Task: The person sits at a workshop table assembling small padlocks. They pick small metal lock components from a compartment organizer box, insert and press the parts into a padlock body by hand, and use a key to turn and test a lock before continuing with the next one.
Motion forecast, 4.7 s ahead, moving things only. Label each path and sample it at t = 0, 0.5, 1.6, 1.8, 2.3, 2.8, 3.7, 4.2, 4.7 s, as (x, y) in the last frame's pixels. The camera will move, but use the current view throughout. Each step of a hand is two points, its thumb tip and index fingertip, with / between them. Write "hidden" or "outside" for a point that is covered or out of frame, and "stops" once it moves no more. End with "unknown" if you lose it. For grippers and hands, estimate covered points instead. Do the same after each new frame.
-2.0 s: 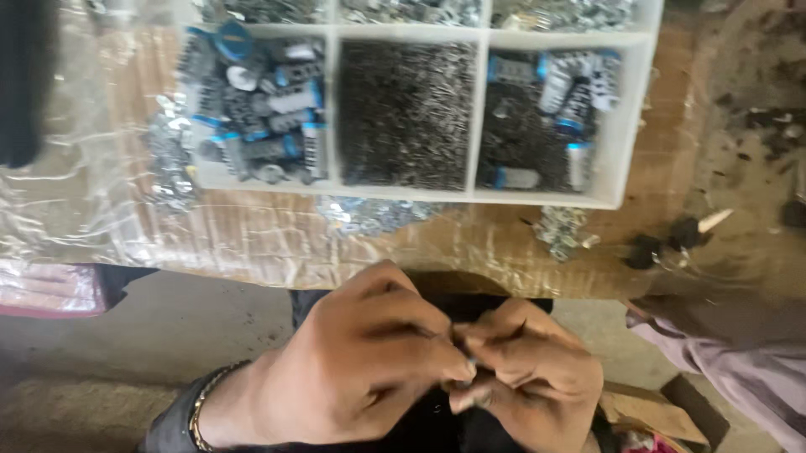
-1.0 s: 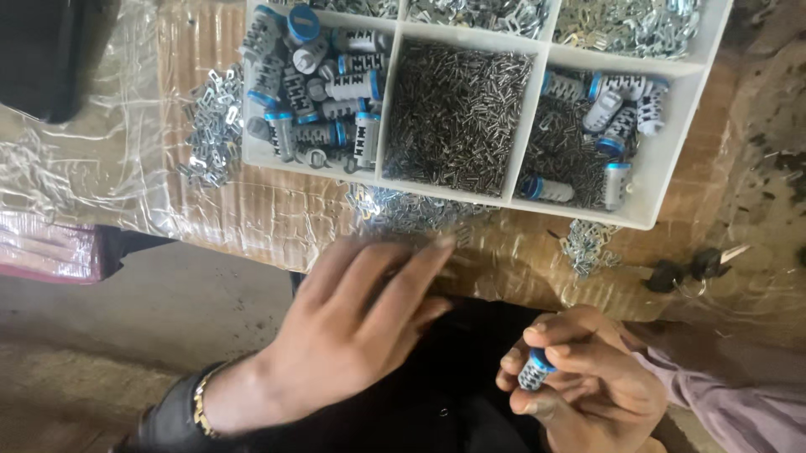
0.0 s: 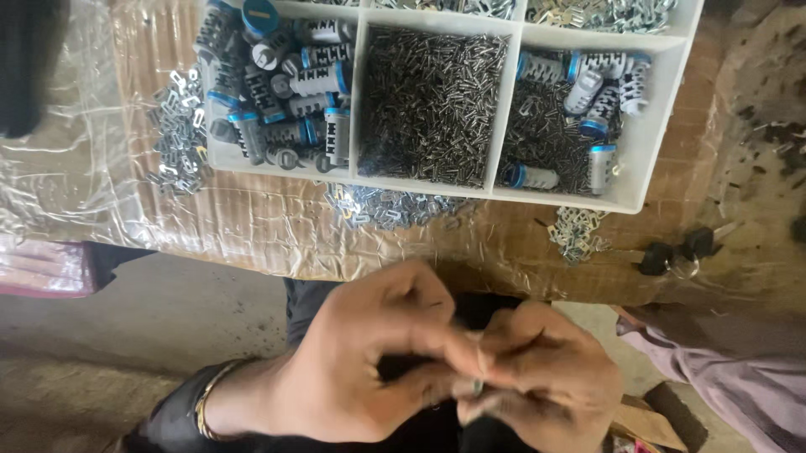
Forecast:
grey lock cylinder with blue cap: (476, 377) (508, 347) (508, 370) (571, 352) (579, 372) (480, 338) (455, 319) (446, 345) (576, 373)
left hand: (459, 379)/(471, 353) (390, 310)/(403, 304) (479, 370)/(509, 330) (497, 279)/(539, 238) (447, 303)/(463, 287) (454, 373)/(469, 349) (292, 295)/(283, 284) (413, 385)/(428, 370) (500, 332)/(524, 319)
right hand: (481, 377)/(495, 347) (498, 363)/(527, 319) (513, 389)/(528, 352) (563, 380)/(592, 343) (561, 394)/(597, 358) (475, 362)/(493, 330) (448, 351)/(465, 303) (445, 369)/(455, 325) (578, 403)/(595, 363)

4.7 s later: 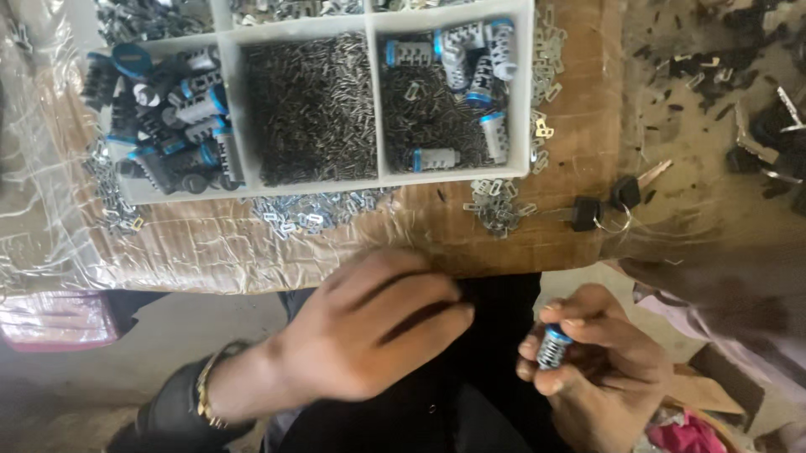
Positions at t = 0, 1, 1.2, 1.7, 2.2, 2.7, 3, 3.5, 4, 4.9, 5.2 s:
grey lock cylinder with blue cap: (553, 346) (704, 310) (670, 306) hidden hidden hidden hidden hidden hidden hidden hidden
pair of black-headed keys on a ring: (607, 208) (623, 199) (528, 336) hidden hidden hidden hidden hidden hidden hidden hidden
grey lock cylinder with blue cap: (455, 67) (455, 67) (455, 67) (455, 67) (486, 73) (405, 39) (412, 77) (406, 88) (434, 66) (431, 55) (424, 93)
left hand: (455, 315)/(467, 298) (579, 254)/(606, 213) (494, 344)/(504, 276) (332, 392)/(309, 376) (345, 104)/(325, 97) (338, 102)/(313, 79) (354, 109)/(326, 72) (355, 108)/(326, 75) (349, 115)/(324, 80) (358, 108)/(334, 88) (348, 98)/(316, 61)
right hand: (557, 375)/(571, 333) (694, 293)/(704, 291) (631, 303)/(648, 301) (410, 363)/(415, 316) (469, 82)/(469, 35) (405, 82)/outside (411, 108)/(426, 41) (419, 111)/(424, 44) (433, 104)/(452, 11) (428, 109)/(452, 13) (431, 116)/(445, 45)

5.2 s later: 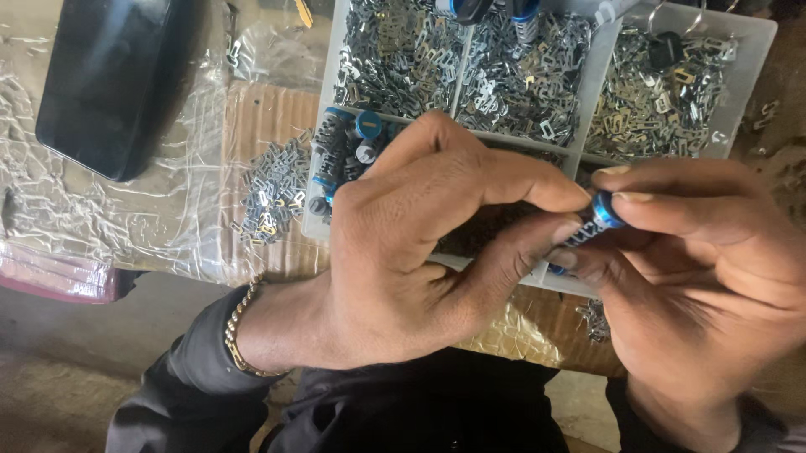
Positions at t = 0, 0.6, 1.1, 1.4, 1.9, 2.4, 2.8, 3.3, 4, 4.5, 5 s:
grey lock cylinder with blue cap: (594, 219) (573, 220) (588, 218) (577, 219) (613, 197) (595, 215) (583, 222) (576, 221) (593, 216) (608, 202) (589, 207)
left hand: (563, 223)/(563, 197) (537, 231)/(518, 207) (543, 222)/(523, 197) (539, 232)/(520, 190) (532, 198)/(546, 158) (551, 228)/(561, 200) (542, 233)/(540, 211) (564, 229)/(550, 202) (567, 220)/(546, 191) (540, 224)/(548, 206) (536, 207)/(541, 179)
right hand: (588, 235)/(634, 194) (571, 242)/(604, 212) (584, 232)/(627, 193) (572, 233)/(621, 191) (577, 221)/(654, 171) (576, 236)/(627, 193) (574, 237)/(612, 199) (573, 239)/(607, 199) (576, 232)/(634, 190) (594, 224)/(645, 176) (581, 224)/(622, 182)

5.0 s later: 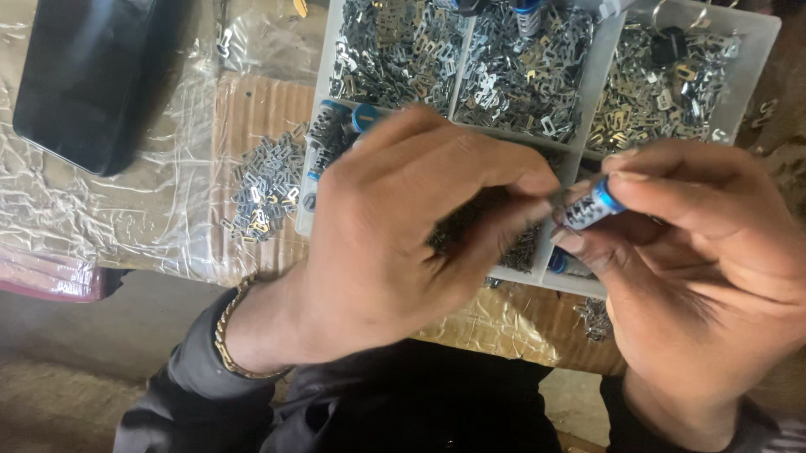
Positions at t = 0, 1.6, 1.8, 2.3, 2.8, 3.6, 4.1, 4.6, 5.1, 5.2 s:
grey lock cylinder with blue cap: (589, 205) (580, 392) (586, 389) (696, 355) (616, 427) (448, 384) (471, 369) (471, 379) (383, 430) (403, 391)
pair of black-headed keys on a ring: hidden hidden (430, 441) (648, 349) stops
left hand: (538, 205)/(544, 176) outside (451, 409)/(493, 392) (544, 360)/(588, 341) (385, 327)/(399, 317) (345, 312)/(302, 240) (330, 333)/(327, 320) (428, 392)/(436, 373) (356, 439)/(360, 394) (337, 352)/(326, 324)
right hand: (581, 222)/(624, 180) (559, 413)/(596, 391) (571, 412)/(615, 395) (663, 378)/(743, 380) (598, 442)/(647, 413) (456, 402)/(461, 378) (470, 399)/(490, 350) (470, 398)/(484, 357) (395, 429)/(388, 406) (408, 412)/(409, 372)

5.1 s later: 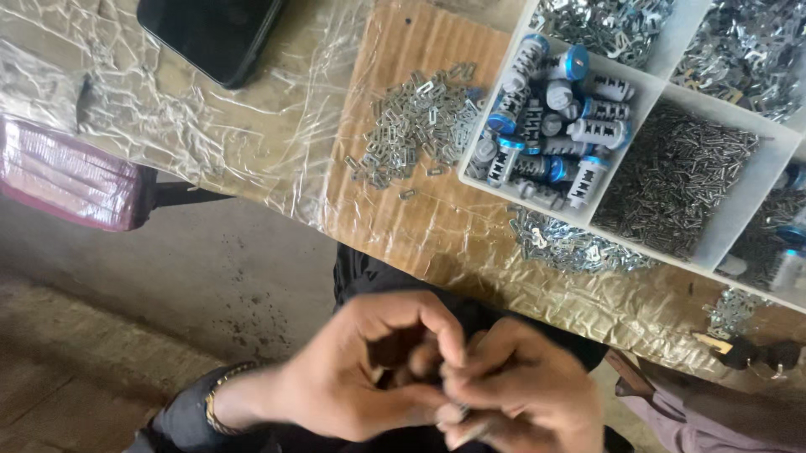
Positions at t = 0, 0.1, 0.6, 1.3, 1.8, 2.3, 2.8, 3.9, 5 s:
grey lock cylinder with blue cap: (461, 400) (484, 364) (555, 383) (555, 380) (597, 397) (585, 383) (556, 373) (596, 399) (547, 372)
left hand: (462, 405)/(468, 361) (439, 315)/(438, 285) (472, 333)/(506, 335) (564, 406)/(584, 405) (530, 326)/(596, 286) (509, 333)/(526, 328) (549, 408)/(573, 397) (547, 318)/(586, 280) (457, 266)/(442, 203)
right hand: (471, 400)/(469, 377) (486, 386)/(492, 346) (542, 402)/(578, 359) (548, 408)/(571, 379) (578, 413)/(624, 386) (569, 404)/(607, 369) (557, 400)/(569, 356) (590, 422)/(610, 379) (542, 393)/(565, 357)

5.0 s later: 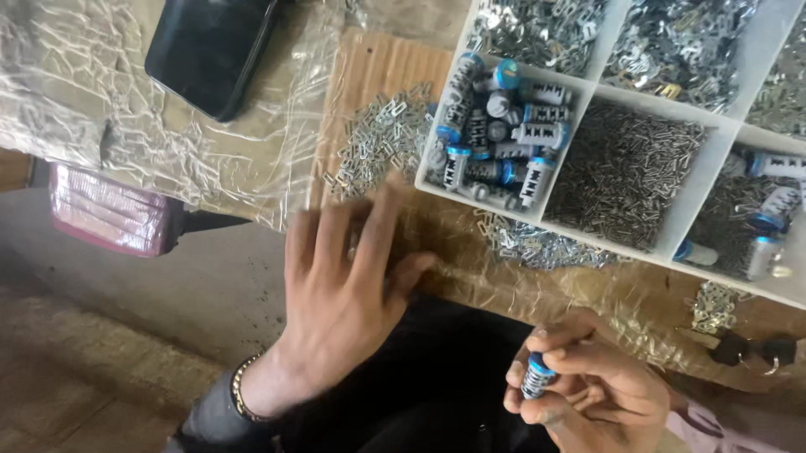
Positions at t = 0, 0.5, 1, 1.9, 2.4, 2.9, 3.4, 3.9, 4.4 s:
grey lock cylinder with blue cap: (538, 375) (565, 377) (591, 418) (568, 389) (750, 448) (544, 391) hidden hidden hidden
pair of black-headed keys on a ring: (753, 352) (753, 352) (753, 352) (753, 352) (596, 371) (464, 387) hidden hidden hidden
grey lock cylinder with blue cap: (777, 166) (777, 166) (777, 166) (777, 166) (777, 166) (777, 166) (777, 166) outside (746, 166)
left hand: (439, 271)/(416, 211) (507, 364)/(530, 362) (592, 394)/(624, 392) (555, 414)/(581, 414) (719, 400)/(761, 389) (536, 406)/(508, 378) (600, 229)/(602, 223) (616, 166)/(624, 152) (672, 190)/(689, 159)
right hand: (535, 397)/(554, 358) (567, 408)/(588, 368) (595, 439)/(617, 407) (562, 411)/(577, 368) outside (551, 398)/(551, 379) (750, 247)/(780, 229) outside (738, 185)/(796, 147)

